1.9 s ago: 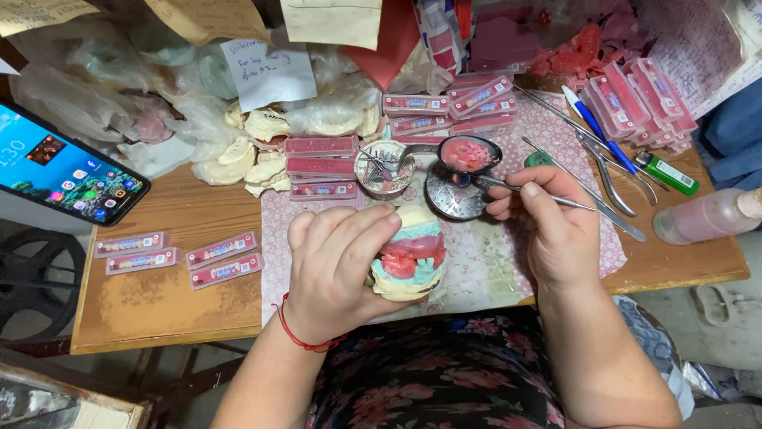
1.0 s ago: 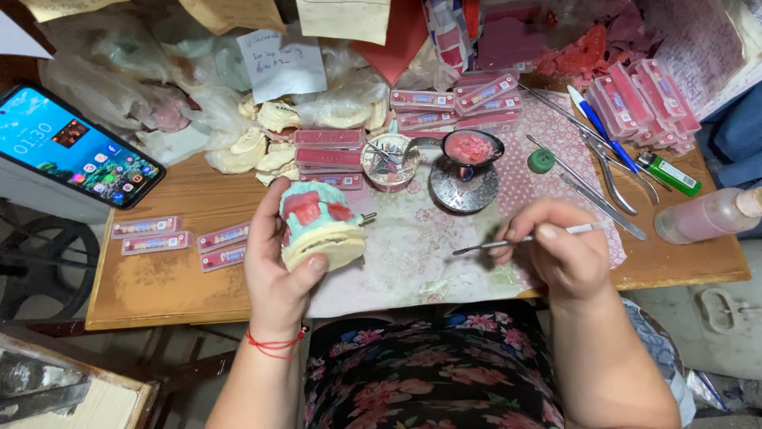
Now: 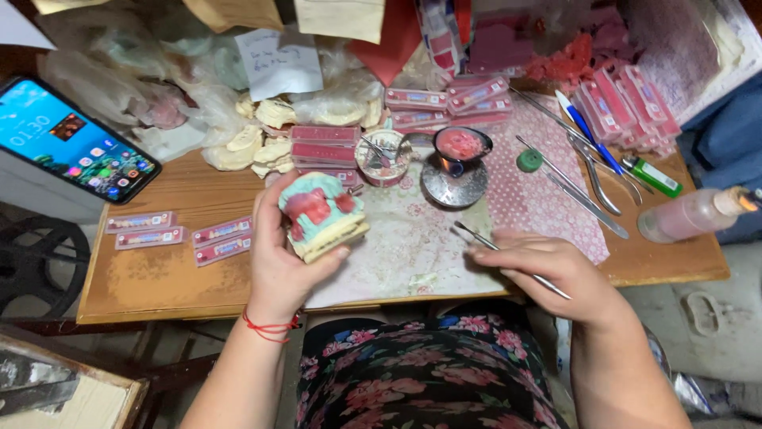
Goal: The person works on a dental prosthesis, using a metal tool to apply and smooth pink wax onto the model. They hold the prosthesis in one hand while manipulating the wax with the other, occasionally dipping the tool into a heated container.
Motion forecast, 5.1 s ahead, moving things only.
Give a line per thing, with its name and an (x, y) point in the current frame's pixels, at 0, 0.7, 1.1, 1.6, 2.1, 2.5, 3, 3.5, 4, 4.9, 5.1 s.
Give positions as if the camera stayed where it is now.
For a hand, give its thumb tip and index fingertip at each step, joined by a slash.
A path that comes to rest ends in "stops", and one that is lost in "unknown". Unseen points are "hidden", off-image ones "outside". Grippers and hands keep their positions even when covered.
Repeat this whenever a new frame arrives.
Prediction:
dental model with pink wax: (321, 216) (395, 224) (417, 236) (425, 227) (410, 231) (411, 232) (413, 230) (412, 232) (422, 235) (423, 225) (421, 221)
metal wax spatula: (512, 260) (527, 197) (530, 188) (542, 189) (529, 175) stops
left hand: (345, 248)/(291, 176) (419, 264)/(387, 180) (415, 272)/(427, 200) (419, 250)/(439, 195) (427, 276)/(405, 182) (432, 258)/(403, 192) (424, 249)/(407, 195) (429, 267)/(402, 200) (447, 281)/(419, 203) (425, 274)/(410, 190) (421, 266)/(408, 191)
right hand: (507, 271)/(478, 259) (522, 196)/(507, 199) (535, 172)/(525, 188) (552, 177)/(536, 188) (528, 176)/(518, 165) (529, 161)/(519, 161) stops

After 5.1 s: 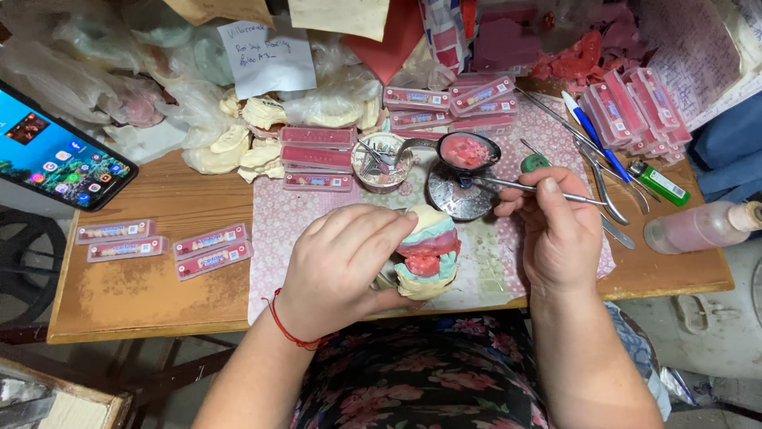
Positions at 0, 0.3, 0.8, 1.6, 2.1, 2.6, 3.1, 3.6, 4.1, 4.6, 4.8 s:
left hand: (426, 304)/(411, 218) (426, 294)/(407, 216) (423, 292)/(409, 212) (415, 289)/(408, 213) stops

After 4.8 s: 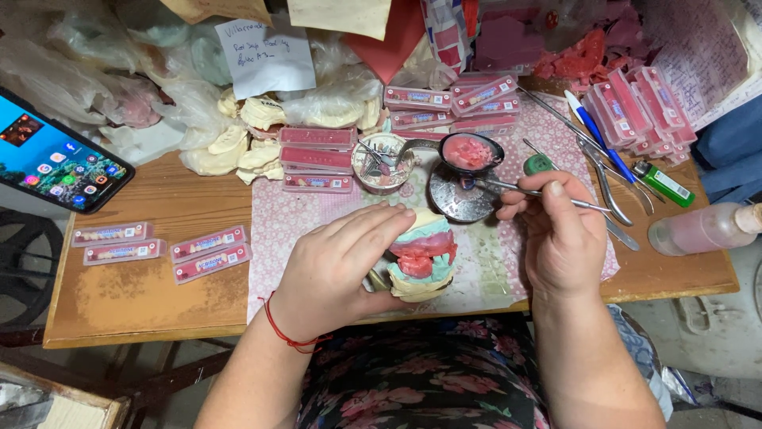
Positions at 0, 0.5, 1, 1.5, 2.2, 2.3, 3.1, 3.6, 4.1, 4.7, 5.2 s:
metal wax spatula: (539, 195) (546, 183) (543, 184) (543, 186) (535, 182) (535, 182) (534, 182) (533, 185) (530, 204) (507, 244) (520, 242)
right hand: (551, 184)/(528, 183) (557, 177)/(537, 173) (555, 180)/(535, 174) (556, 180)/(536, 174) (547, 179)/(530, 172) (547, 180)/(530, 172) (549, 182)/(531, 173) (546, 185)/(531, 175) (553, 209)/(531, 198) (524, 250)/(514, 243) (539, 249)/(528, 242)

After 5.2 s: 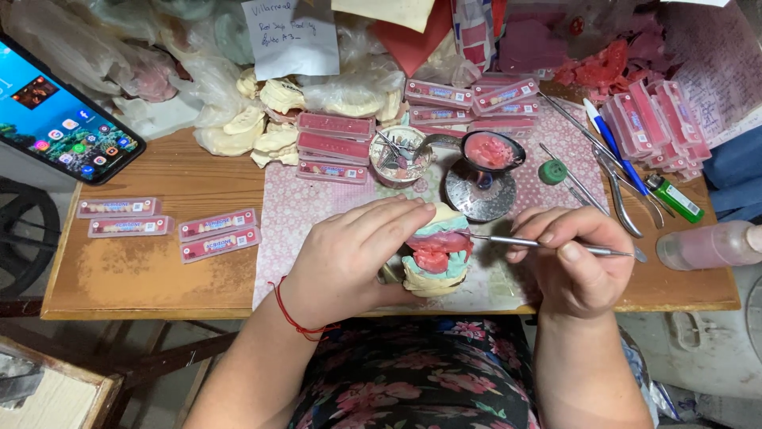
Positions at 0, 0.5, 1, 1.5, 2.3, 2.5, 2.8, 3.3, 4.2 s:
metal wax spatula: (542, 243) (563, 181) (555, 181) (539, 243) (560, 256) (579, 187) (566, 186) (555, 183) (538, 251)
left hand: (427, 294)/(428, 213) (422, 302)/(426, 211) (426, 290)/(427, 208) (440, 295)/(436, 215) (439, 306)/(433, 218) (438, 305)/(428, 221) (438, 310)/(415, 229) (437, 302)/(416, 229) (436, 324)/(415, 234)
right hand: (562, 251)/(549, 244) (589, 182)/(563, 173) (576, 187)/(554, 172) (568, 249)/(544, 241) (590, 269)/(565, 261) (595, 199)/(583, 183) (585, 185)/(562, 176) (574, 186)/(556, 172) (555, 260)/(542, 252)

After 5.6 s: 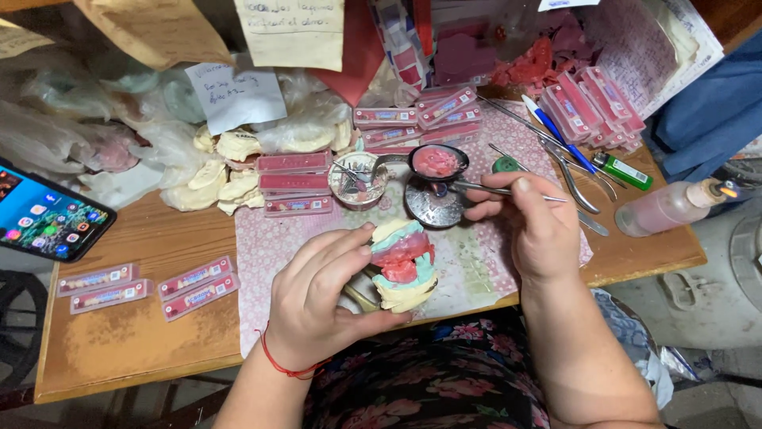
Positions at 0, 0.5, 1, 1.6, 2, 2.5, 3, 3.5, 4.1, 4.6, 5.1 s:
metal wax spatula: (502, 191) (504, 224) (510, 201) (499, 190) (495, 190) (498, 189) (500, 190) (503, 190) (501, 180) stops
left hand: (412, 315)/(365, 252) (415, 316)/(381, 255) (415, 314)/(390, 257) (412, 309)/(389, 251) stops
right hand: (515, 182)/(488, 182) (504, 209)/(490, 223) (509, 188)/(495, 195) (497, 184)/(482, 179) (497, 185)/(482, 180) (500, 185)/(484, 179) (500, 185)/(484, 180) (505, 183)/(490, 180) (507, 175)/(494, 171) (504, 179)/(493, 174) (499, 179)/(488, 172)

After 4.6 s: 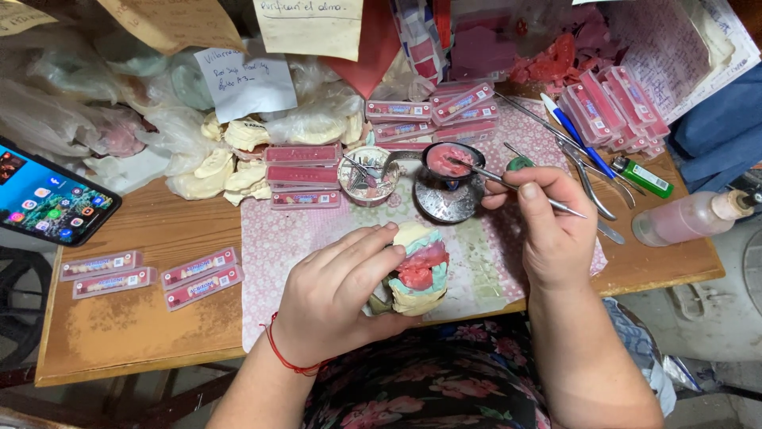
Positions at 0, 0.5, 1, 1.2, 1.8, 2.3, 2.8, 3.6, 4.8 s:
dental model with pink wax: (418, 268) (418, 269) (408, 266) (405, 277) (401, 290) (406, 291) (406, 291) (404, 294) (419, 314)
metal wax spatula: (517, 187) (513, 186) (516, 200) (497, 240) (500, 260) (507, 260) (490, 266) (498, 259) (483, 277)
left hand: (422, 312)/(398, 252) (421, 313)/(399, 251) (415, 313)/(381, 247) (415, 330)/(373, 253) (416, 345)/(371, 258) (419, 350)/(378, 266) (419, 348)/(376, 265) (416, 351)/(374, 265) (397, 373)/(370, 290)
right hand: (523, 184)/(511, 179) (518, 184)/(505, 176) (534, 200)/(512, 193) (517, 235)/(498, 232) (507, 265)/(497, 258) (514, 262)/(505, 257) (510, 267)/(489, 265) (518, 256)/(499, 257) (452, 351)/(484, 295)

